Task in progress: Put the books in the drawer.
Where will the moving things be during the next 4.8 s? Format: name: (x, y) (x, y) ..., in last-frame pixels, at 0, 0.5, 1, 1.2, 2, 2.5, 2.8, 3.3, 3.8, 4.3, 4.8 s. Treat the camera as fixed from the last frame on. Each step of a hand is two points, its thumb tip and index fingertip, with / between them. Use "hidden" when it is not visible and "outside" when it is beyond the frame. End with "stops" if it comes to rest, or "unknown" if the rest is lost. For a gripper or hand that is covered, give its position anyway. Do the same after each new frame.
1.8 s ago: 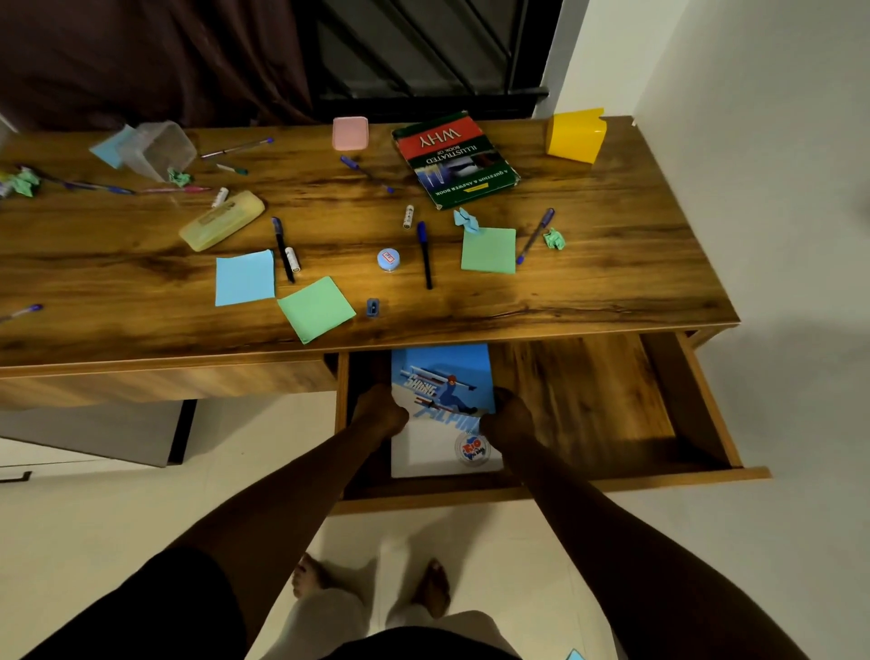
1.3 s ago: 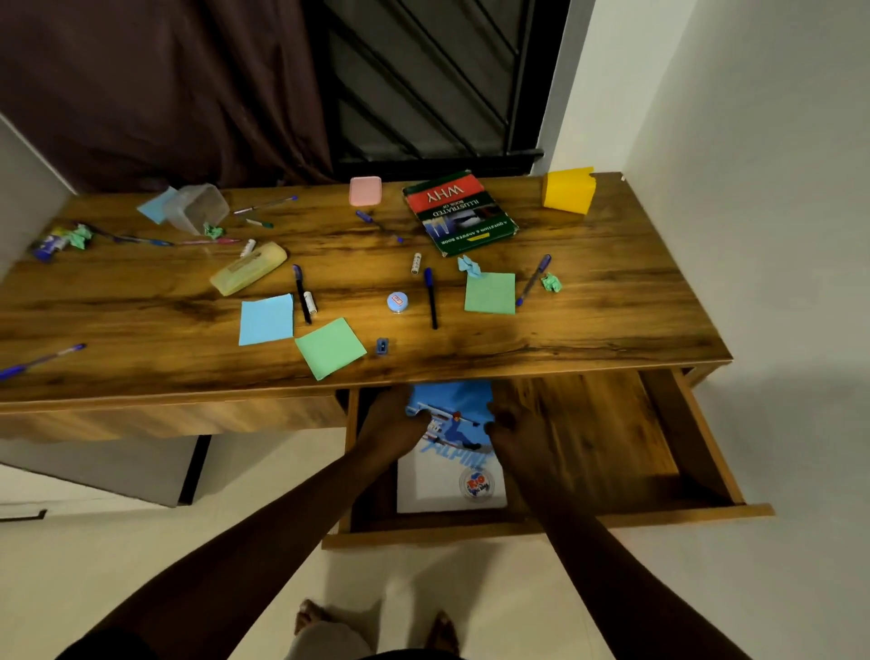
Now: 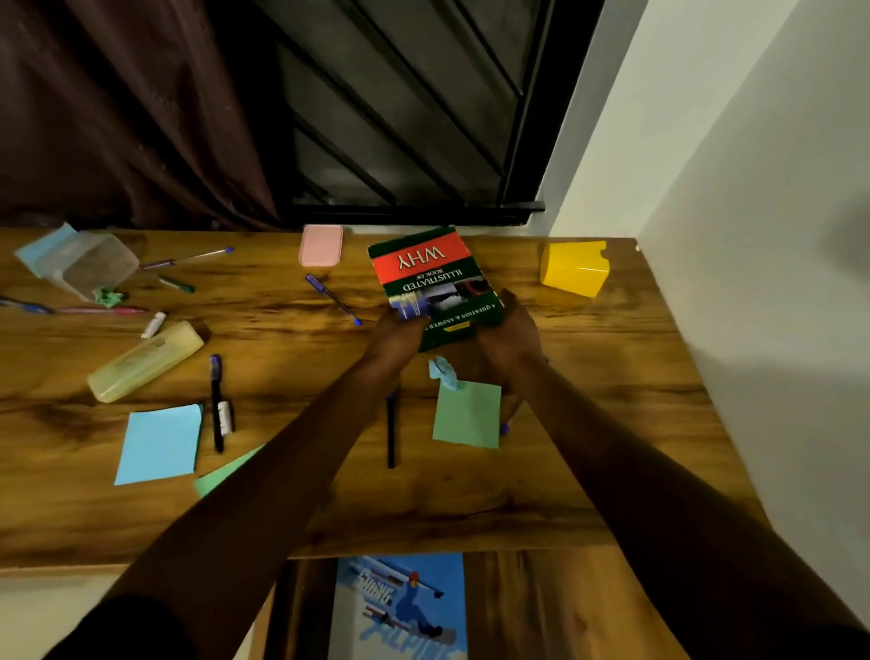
green and red WHY book: (435, 287) (437, 281) (437, 253) (436, 301) (485, 593) outside outside (579, 630) (578, 603) stops
left hand: (428, 318)/(422, 310) (435, 306)/(430, 303) (405, 310)/(410, 298) (398, 307)/(362, 228) (410, 551)/(405, 536) (455, 644)/(463, 631) outside (521, 640)/(531, 625) (544, 590)/(539, 582) (544, 597)/(538, 587) outside/(479, 640)
right hand: (469, 322)/(487, 301) (482, 311)/(489, 300) (482, 280)/(496, 261) (492, 314)/(502, 280) (600, 618)/(598, 555) outside/(611, 653) outside (626, 623)/(617, 590) (617, 587)/(615, 573) (610, 589)/(610, 579) outside

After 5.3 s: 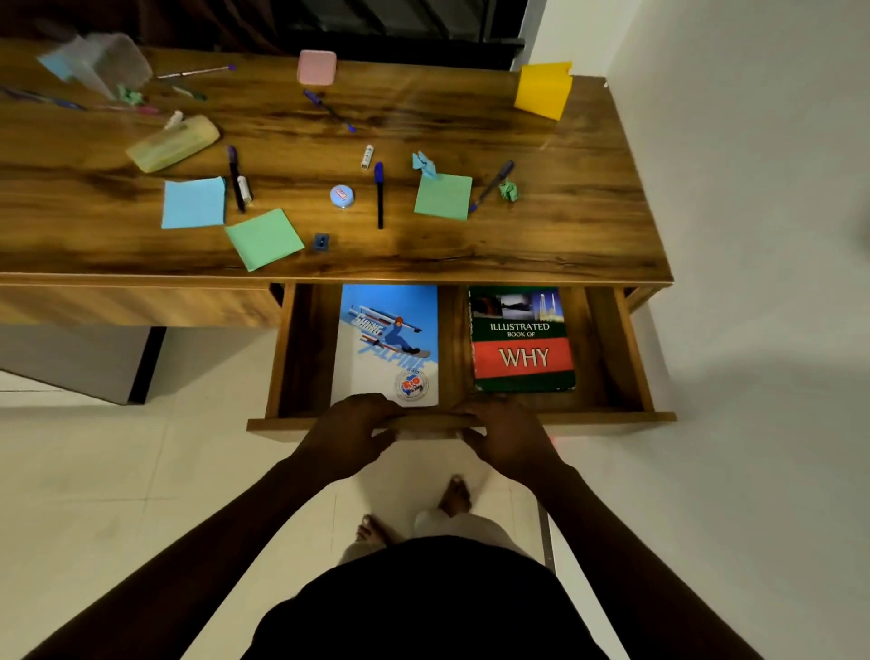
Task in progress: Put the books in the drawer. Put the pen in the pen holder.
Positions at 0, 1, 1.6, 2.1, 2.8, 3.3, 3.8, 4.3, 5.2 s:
wooden drawer: (458, 358) (462, 312) (474, 299) hidden hidden hidden hidden hidden hidden
yellow pen holder: (544, 90) (544, 90) (544, 90) (544, 90) (544, 90) (545, 81) (544, 87) (451, 58) (411, 92)
left hand: (398, 435)/(402, 410) (401, 317)/(396, 264) (399, 285)/(396, 259) (421, 236)/(418, 229) (459, 95)/(461, 89) (529, 71)/(532, 46) (531, 72)/(528, 58) (432, 31)/(431, 48) (361, 82)/(358, 83)
right hand: (457, 432)/(453, 410) (463, 312)/(454, 283) (461, 280)/(454, 265) (434, 242)/(437, 237) (494, 112)/(493, 119) (540, 99)/(543, 111) (542, 83)/(534, 93) (478, 43)/(463, 52) (471, 114)/(480, 118)

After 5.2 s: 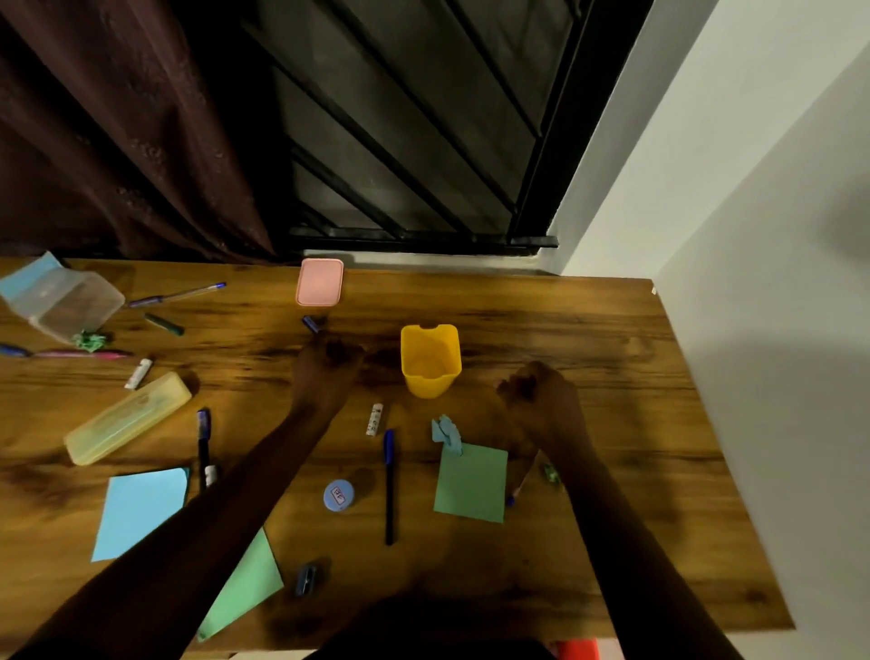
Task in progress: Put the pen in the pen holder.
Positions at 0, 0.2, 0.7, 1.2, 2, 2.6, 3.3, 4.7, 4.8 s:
clear pen with blue cap: (315, 328) (315, 328) (317, 337) (325, 340) (402, 321) (402, 329) (393, 341) stops
clear pen with blue cap: (525, 476) (525, 476) (527, 463) (524, 448) (424, 322) (411, 334) (401, 341) stops
black pen with blue cap: (389, 486) (389, 486) (389, 486) (389, 486) (389, 486) (389, 486) (382, 491) (416, 369) (426, 350)
black pen with blue cap: (204, 446) (204, 446) (204, 446) (204, 446) (204, 446) (204, 446) (204, 446) (290, 375) (324, 360)
left hand: (364, 347)/(361, 346) (330, 343)/(325, 364) (343, 340)/(321, 363) (349, 339)/(333, 356) (399, 336)/(405, 332) (399, 346)/(392, 336) (293, 410)/(289, 408) (283, 343)/(275, 344) (314, 333)/(309, 328)
right hand: (501, 385)/(512, 388) (526, 412)/(554, 426) (538, 420)/(564, 428) (524, 405)/(545, 414) (424, 302)/(425, 307) (412, 322)/(413, 326) (375, 462)/(402, 455) (424, 354)/(421, 364) (434, 336)/(433, 344)

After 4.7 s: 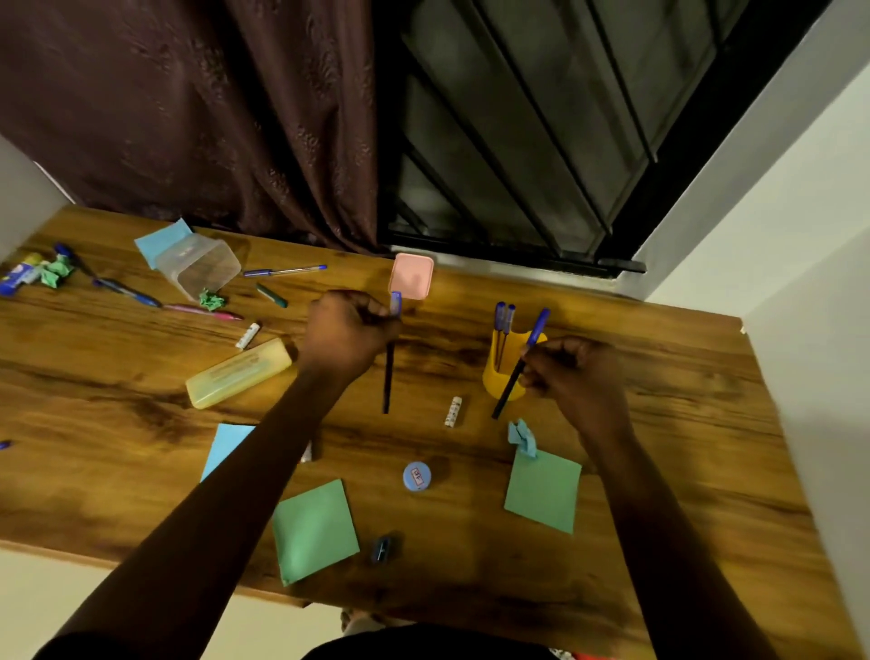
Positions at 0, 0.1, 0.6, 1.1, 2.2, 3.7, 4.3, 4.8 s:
black pen with blue cap: (521, 363) (534, 346) (515, 335) (506, 339) hidden hidden hidden hidden
black pen with blue cap: (390, 354) (427, 344) (509, 335) (502, 340) hidden hidden hidden hidden
pink pen: (203, 312) (203, 312) (203, 312) (203, 312) (203, 312) (185, 337) (239, 280) (395, 299)
clear pen with blue cap: (284, 271) (284, 271) (284, 271) (284, 271) (284, 271) (274, 283) (306, 286) (447, 293)
left hand: (397, 322)/(390, 321) (428, 316)/(423, 311) (502, 323)/(501, 316) (489, 348)/(491, 342) (177, 335)/(182, 341) (150, 314)/(147, 325) (210, 273)/(193, 256) (377, 288)/(376, 272)
right hand: (528, 351)/(525, 360) (542, 335)/(539, 342) (520, 335)/(519, 341) (510, 351)/(510, 361) (283, 306)/(288, 291) (277, 285)/(271, 279) (292, 282)/(297, 269) (441, 296)/(443, 282)

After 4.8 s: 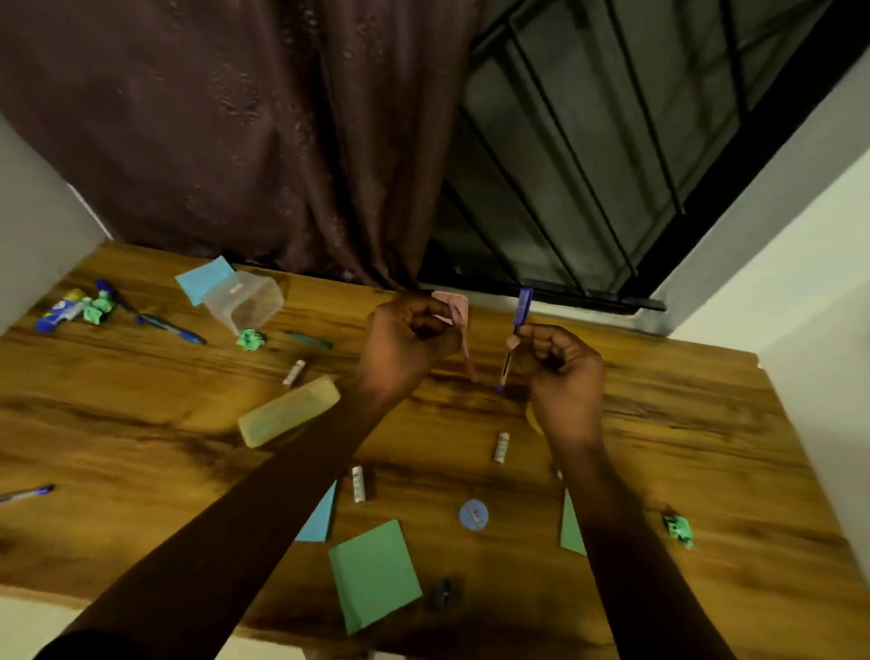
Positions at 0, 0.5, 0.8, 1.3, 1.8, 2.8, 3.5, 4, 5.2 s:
pink pen: (462, 343) (545, 375) (541, 381) hidden hidden hidden hidden hidden hidden
clear pen with blue cap: (514, 339) (578, 363) (558, 374) hidden hidden hidden hidden hidden hidden
clear pen with bright blue cap: (24, 494) (24, 494) (24, 494) (24, 494) (24, 494) outside (66, 416) (252, 341) (547, 376)
light blue pen: (171, 328) (171, 328) (171, 328) (171, 328) (171, 328) (147, 326) (143, 346) (290, 317) (565, 380)
left hand: (457, 335)/(456, 320) (551, 368)/(551, 356) (547, 385)/(550, 379) (484, 372)/(481, 369) (279, 377)/(279, 378) outside (46, 416)/(52, 425) (244, 349)/(239, 345) (553, 396)/(553, 394)
right hand: (514, 342)/(517, 330) (585, 373)/(581, 367) (563, 391)/(553, 394) (535, 359)/(531, 349) (316, 363)/(313, 351) (165, 347)/(169, 321) (153, 370)/(144, 358) (287, 350)/(287, 331) (566, 403)/(565, 403)

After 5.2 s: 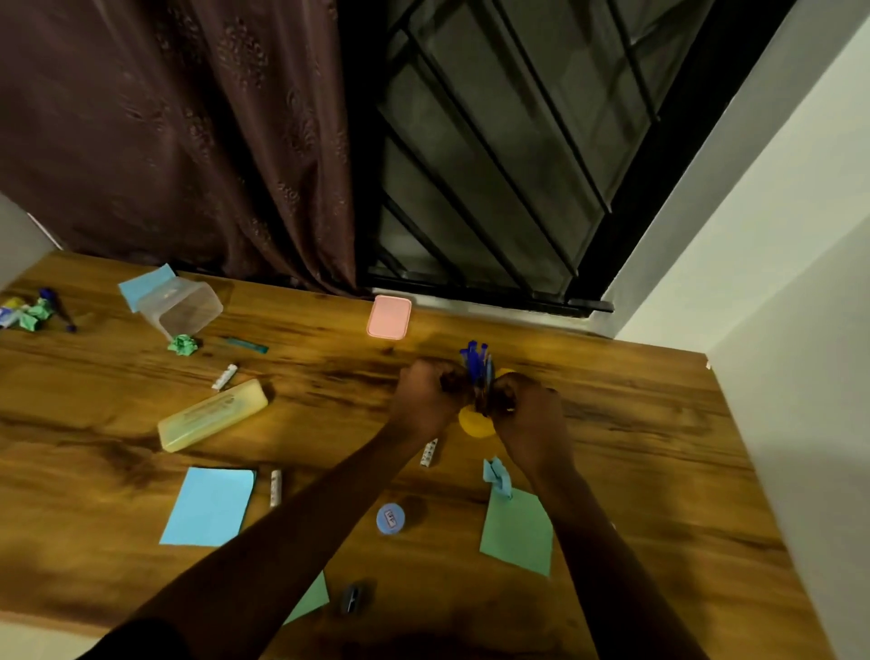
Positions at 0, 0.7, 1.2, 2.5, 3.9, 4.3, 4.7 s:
pen with bright blue cap: (57, 308) (57, 308) (57, 308) (57, 305) (443, 334) (493, 380) (463, 400)
left hand: (473, 392)/(473, 390) (398, 371)/(406, 365) (167, 342)/(176, 342) outside (371, 366)/(376, 363) (404, 385)/(409, 377) (404, 394)/(409, 387)
right hand: (487, 399)/(486, 400) (441, 352)/(437, 342) (216, 327)/(215, 321) (72, 313)/(90, 304) (429, 376)/(434, 359) (495, 396)/(492, 400) (483, 403)/(483, 397)

